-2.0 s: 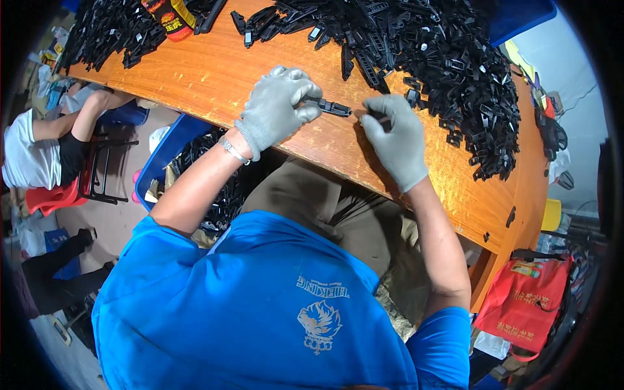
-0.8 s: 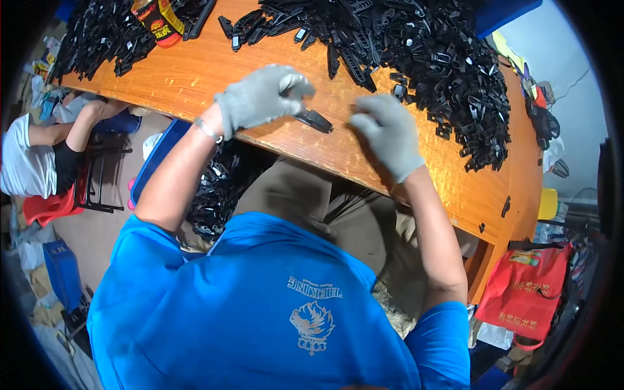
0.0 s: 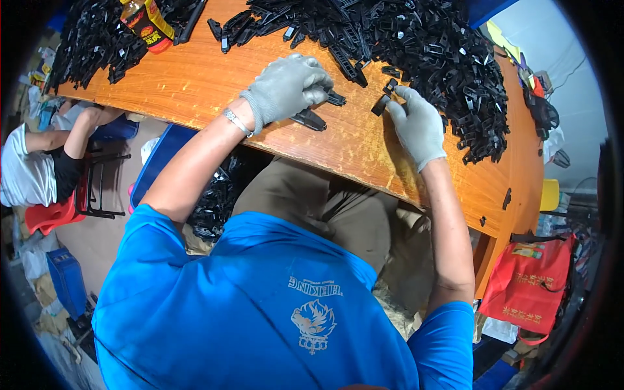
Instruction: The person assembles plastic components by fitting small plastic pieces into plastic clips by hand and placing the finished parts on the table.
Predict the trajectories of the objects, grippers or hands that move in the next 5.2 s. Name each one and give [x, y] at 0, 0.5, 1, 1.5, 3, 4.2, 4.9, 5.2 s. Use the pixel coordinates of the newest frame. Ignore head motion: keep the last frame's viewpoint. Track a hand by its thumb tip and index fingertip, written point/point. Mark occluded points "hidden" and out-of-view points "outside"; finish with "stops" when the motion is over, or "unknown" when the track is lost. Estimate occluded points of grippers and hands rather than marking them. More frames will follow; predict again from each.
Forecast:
black plastic clip: [331, 97] [326, 92] [324, 85] [326, 118] stops
black plastic clip: hidden hidden hidden [352, 72] [350, 95] [330, 108] stops
black plastic clip: hidden hidden hidden hidden hidden [343, 52] [350, 86] [346, 84]
small black plastic insert: [381, 103] [363, 98] [334, 94] hidden hidden hidden hidden hidden
small black plastic insert: hidden hidden hidden [388, 70] [359, 97] hidden hidden hidden
small black plastic insert: hidden hidden hidden hidden hidden [363, 75] [370, 102] [367, 96]
left hand: [321, 97]/[325, 83] [311, 97]/[313, 85] [317, 94]/[320, 86] [335, 65]/[348, 58] [348, 97]/[344, 97] [331, 60]/[339, 47] [349, 85]/[350, 76] [342, 79]/[345, 73]
right hand: [390, 105]/[396, 93] [367, 109]/[369, 99] [337, 93]/[345, 94] [395, 90]/[388, 82] [350, 106]/[355, 89] [360, 81]/[366, 73] [381, 110]/[377, 102] [375, 103]/[375, 94]

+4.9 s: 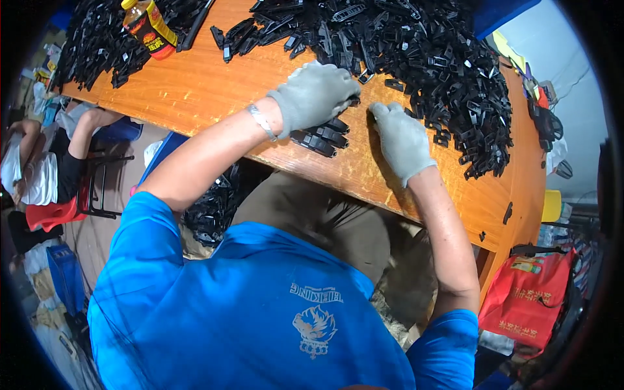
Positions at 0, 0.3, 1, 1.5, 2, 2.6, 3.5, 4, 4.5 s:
black plastic clip: [351, 99] [347, 96] [331, 92] [351, 118] hidden hidden hidden hidden hidden
black plastic clip: hidden hidden [295, 64] [295, 64] [295, 64] [305, 71] [302, 108] [298, 141] [298, 141]
black plastic clip: hidden hidden hidden hidden hidden hidden hidden [323, 68] [334, 96]
small black plastic insert: [371, 115] [369, 109] [339, 92] hidden hidden hidden hidden hidden hidden
small black plastic insert: hidden hidden hidden hidden [410, 113] [368, 124] [310, 107] hidden hidden
left hand: [350, 98]/[352, 89] [344, 92]/[347, 85] [330, 96]/[325, 88] [346, 143]/[354, 103] [229, 171]/[235, 147] [301, 75]/[308, 60] [299, 111]/[298, 101] [307, 75]/[322, 61] [321, 95]/[329, 84]
right hand: [382, 123]/[379, 116] [377, 116]/[376, 107] [343, 98]/[345, 92] [390, 127]/[391, 117] [410, 121]/[413, 109] [368, 129]/[372, 120] [314, 112]/[317, 107] [373, 97]/[370, 90] [374, 88]/[375, 82]

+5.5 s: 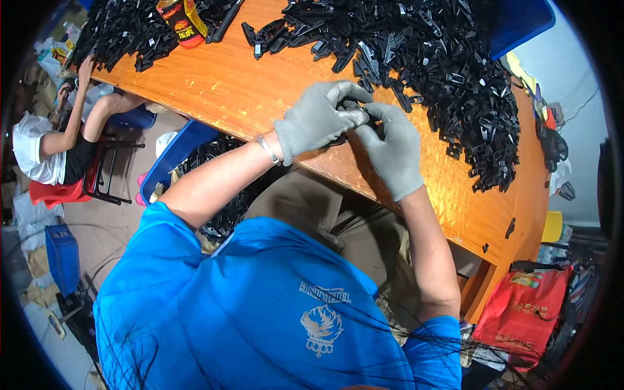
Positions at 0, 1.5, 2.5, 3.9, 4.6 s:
black plastic clip: [351, 107] [356, 134] stops
black plastic clip: hidden [368, 89] [367, 108] [373, 130] [373, 130]
small black plastic insert: hidden [413, 101] [393, 125] hidden hidden
left hand: [362, 116]/[367, 104] [357, 82]/[363, 76] [355, 109]/[355, 98] [366, 84]/[371, 78] [376, 113]/[383, 106]
right hand: [360, 125]/[367, 110] [421, 106]/[414, 98] [394, 133]/[401, 127] [421, 102]/[418, 98] [410, 124]/[412, 114]

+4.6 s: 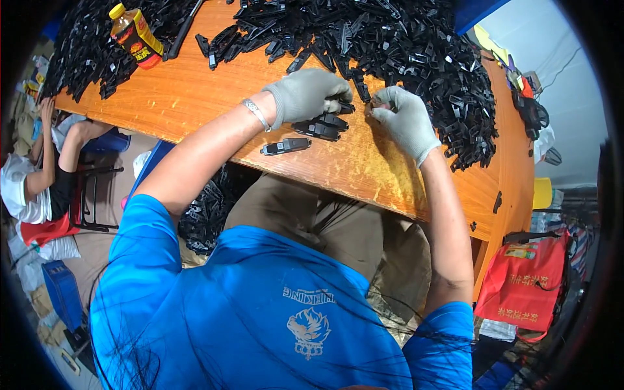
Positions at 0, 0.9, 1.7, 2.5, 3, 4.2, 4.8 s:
black plastic clip: [341, 106] [351, 103] [337, 98] [345, 125] stops
black plastic clip: hidden hidden hidden [366, 96] [357, 107] [359, 100] [347, 98]
small black plastic insert: [376, 105] [363, 102] [346, 103] hidden hidden hidden hidden
small black plastic insert: hidden hidden hidden [391, 96] [385, 100] [369, 99] [356, 100]
left hand: [338, 105]/[345, 97] [347, 101]/[341, 99] [327, 102]/[326, 94] [357, 89]/[362, 81] [344, 103]/[340, 93] [361, 87]/[363, 79] [336, 102]/[335, 93]
right hand: [376, 111]/[377, 101] [356, 108]/[364, 95] [346, 110]/[348, 104] [401, 100]/[392, 92] [394, 100]/[395, 98] [358, 102]/[362, 87] [361, 108]/[364, 101]

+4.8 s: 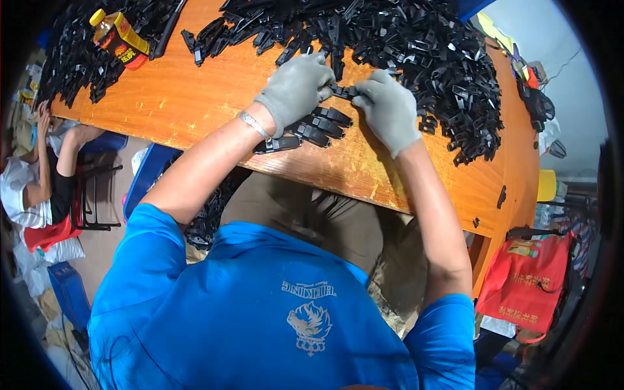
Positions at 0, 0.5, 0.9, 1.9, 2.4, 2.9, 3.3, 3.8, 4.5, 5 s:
black plastic clip: [325, 126] [325, 126] [325, 126] [325, 126] [325, 126] [325, 126] [322, 145] hidden hidden hidden
black plastic clip: [333, 116] [333, 116] [333, 116] [333, 116] [333, 116] [333, 116] [326, 129] hidden hidden hidden
black plastic clip: [340, 92] [335, 107] [341, 113] [341, 113] [341, 113] [341, 113] [332, 111] hidden hidden hidden
small black plastic insert: hidden hidden [381, 76] [368, 95] [366, 89] [345, 89] hidden hidden hidden hidden
left hand: [330, 94]/[329, 86] [323, 101]/[325, 92] [335, 63]/[344, 59] [324, 96]/[322, 86] [326, 95]/[322, 85] [328, 93]/[324, 87] [322, 143]/[324, 85] [216, 184]/[205, 144] [210, 55]/[188, 29] [279, 50]/[266, 20]
right hand: [358, 101]/[360, 94] [349, 108]/[350, 100] [395, 78]/[388, 70] [371, 99]/[375, 92] [366, 96]/[370, 90] [348, 94]/[346, 85] [343, 110]/[343, 90] [220, 165]/[216, 137] [396, 114]/[411, 92] [400, 118]/[409, 95]

